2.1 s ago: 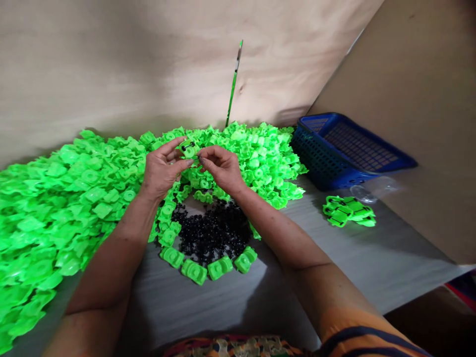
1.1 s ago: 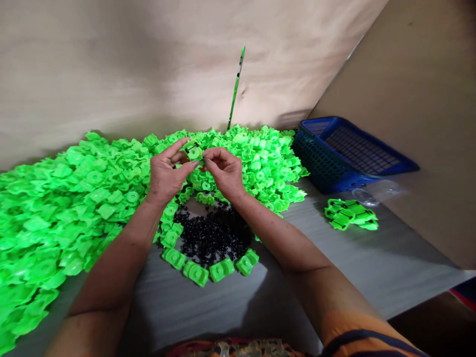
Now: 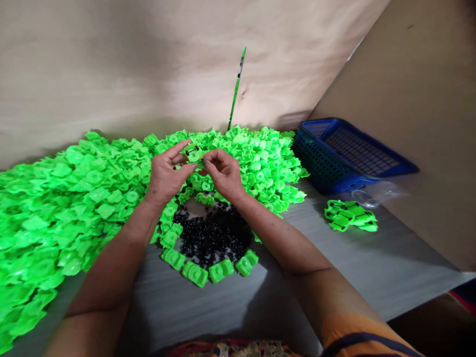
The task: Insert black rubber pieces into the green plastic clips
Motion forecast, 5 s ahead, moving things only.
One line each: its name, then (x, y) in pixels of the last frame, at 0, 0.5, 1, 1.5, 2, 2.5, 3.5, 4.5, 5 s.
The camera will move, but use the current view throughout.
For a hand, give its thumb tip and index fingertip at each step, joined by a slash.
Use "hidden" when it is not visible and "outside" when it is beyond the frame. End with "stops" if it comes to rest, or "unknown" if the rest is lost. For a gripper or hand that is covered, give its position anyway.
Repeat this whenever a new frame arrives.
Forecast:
green plastic clip: (194, 156) (195, 156) (194, 156) (196, 160) (196, 158) (198, 156) (194, 163) (317, 222) (319, 236)
left hand: (200, 164)/(194, 141) (202, 163)/(195, 141) (198, 160)/(194, 146) (197, 164)/(197, 148) (195, 162)/(194, 148) (196, 161)/(194, 145) (184, 166)/(189, 145) unknown
right hand: (195, 157)/(204, 163) (200, 160)/(204, 165) (195, 159)/(201, 154) (194, 165)/(199, 157) (188, 169)/(195, 161) (190, 163)/(194, 158) (188, 170)/(190, 160) (323, 227)/(307, 211) (323, 255)/(315, 227)

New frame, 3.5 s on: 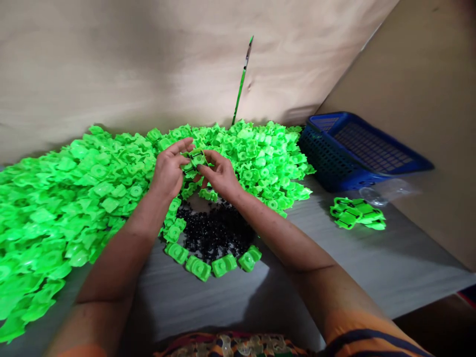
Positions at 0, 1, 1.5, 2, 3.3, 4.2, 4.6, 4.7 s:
green plastic clip: (198, 159) (323, 219) (324, 234) (335, 265) hidden hidden hidden hidden
small bunch of green clips with black inserts: (358, 213) (358, 213) (358, 213) (358, 213) (358, 213) (358, 213) (330, 212) (327, 212)
right hand: (192, 165)/(193, 155) (329, 224)/(313, 208) (328, 253)/(320, 225) (329, 262)/(337, 239) (323, 252)/(327, 233) (395, 249)/(387, 227) (321, 197)/(323, 190) (323, 201)/(324, 197)

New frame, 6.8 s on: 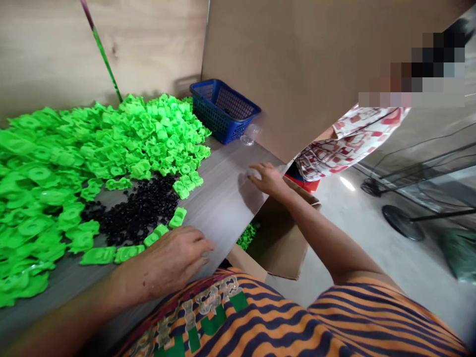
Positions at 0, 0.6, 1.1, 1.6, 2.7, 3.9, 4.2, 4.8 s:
green plastic clip: hidden hidden hidden hidden hidden (83, 159) (85, 159) (102, 153)
left hand: (203, 254)/(209, 259) (160, 208)/(169, 209) (67, 175)/(34, 147) (95, 136)/(70, 105) (87, 219)/(93, 201) (80, 144)/(83, 135) (85, 150)/(83, 138) (112, 159)/(101, 142)
right hand: (249, 176)/(247, 169) (159, 107)/(167, 103) (81, 115)/(77, 100) (104, 162)/(98, 166) (129, 177)/(128, 182) (116, 185)/(113, 186) (84, 162)/(105, 163) (90, 143)/(114, 152)

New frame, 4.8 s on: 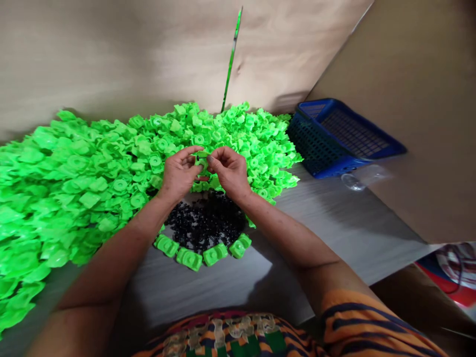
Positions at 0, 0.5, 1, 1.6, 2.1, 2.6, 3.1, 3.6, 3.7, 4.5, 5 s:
green plastic clip: (201, 160) (199, 158) (200, 157) (202, 157) (201, 160) (202, 161) (202, 159) (201, 159) (201, 158) (184, 148) (187, 149)
left hand: (206, 167)/(203, 149) (208, 164)/(199, 148) (207, 165)/(205, 148) (208, 159)/(205, 148) (209, 156)/(205, 149) (208, 156)/(206, 149) (211, 161)/(206, 149) (207, 158)/(204, 150) (205, 158)/(203, 150) (189, 152)/(183, 131) (193, 154)/(184, 131)
right hand: (201, 152)/(210, 162) (199, 154)/(209, 163) (199, 155)/(208, 163) (201, 153)/(210, 163) (200, 155)/(207, 161) (199, 155)/(207, 163) (201, 154)/(208, 161) (200, 156)/(208, 158) (200, 156)/(206, 154) (198, 191)/(194, 196) (200, 199)/(197, 200)

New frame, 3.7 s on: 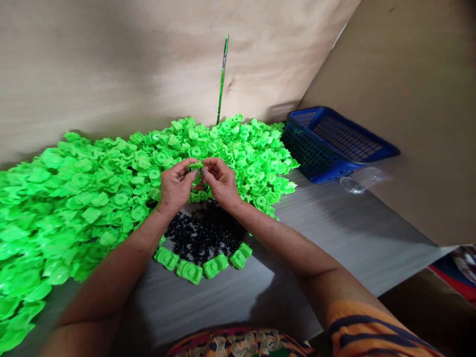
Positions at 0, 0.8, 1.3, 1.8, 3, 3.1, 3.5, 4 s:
green plastic clip: (196, 170) (181, 161) (183, 161) (188, 163) (196, 165) stops
left hand: (201, 170)/(199, 161) (186, 164)/(179, 145) (189, 166)/(181, 145) (189, 173)/(186, 144) (200, 175)/(197, 149) (200, 174)/(196, 149) (201, 173)/(195, 145) (200, 172)/(193, 145)
right hand: (195, 168)/(202, 166) (196, 202)/(192, 206) (199, 209)/(196, 210) (197, 199)/(203, 203) (200, 168)/(208, 177) (201, 167)/(206, 177) (197, 165)/(205, 174) (197, 167)/(205, 174)

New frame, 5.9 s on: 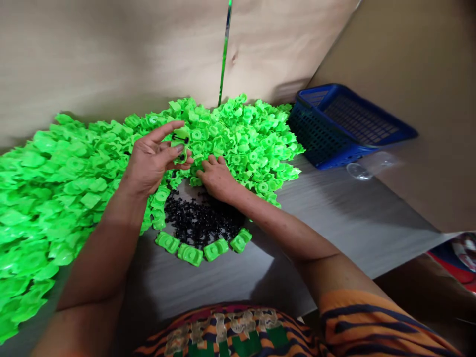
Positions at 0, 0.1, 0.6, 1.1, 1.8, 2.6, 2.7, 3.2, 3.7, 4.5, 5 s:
green plastic clip: (181, 145) (176, 145) (179, 151) (195, 158) (324, 190) stops
left hand: (193, 145)/(185, 122) (188, 143)/(179, 124) (185, 150)/(183, 136) (199, 160)/(199, 142) (194, 185)/(204, 175) (190, 155)/(188, 135) (190, 155)/(186, 135) (192, 156)/(189, 134) (202, 159)/(197, 139) (202, 150)/(200, 141) (200, 149)/(198, 140)
right hand: (200, 175)/(199, 179) (200, 175)/(199, 177) (196, 168)/(195, 170) (192, 154)/(196, 157) (317, 189)/(322, 188) (200, 185)/(200, 189) (200, 185)/(201, 190) (188, 141)/(203, 149) (191, 143)/(201, 151) (194, 143)/(202, 152) (197, 145)/(201, 151)

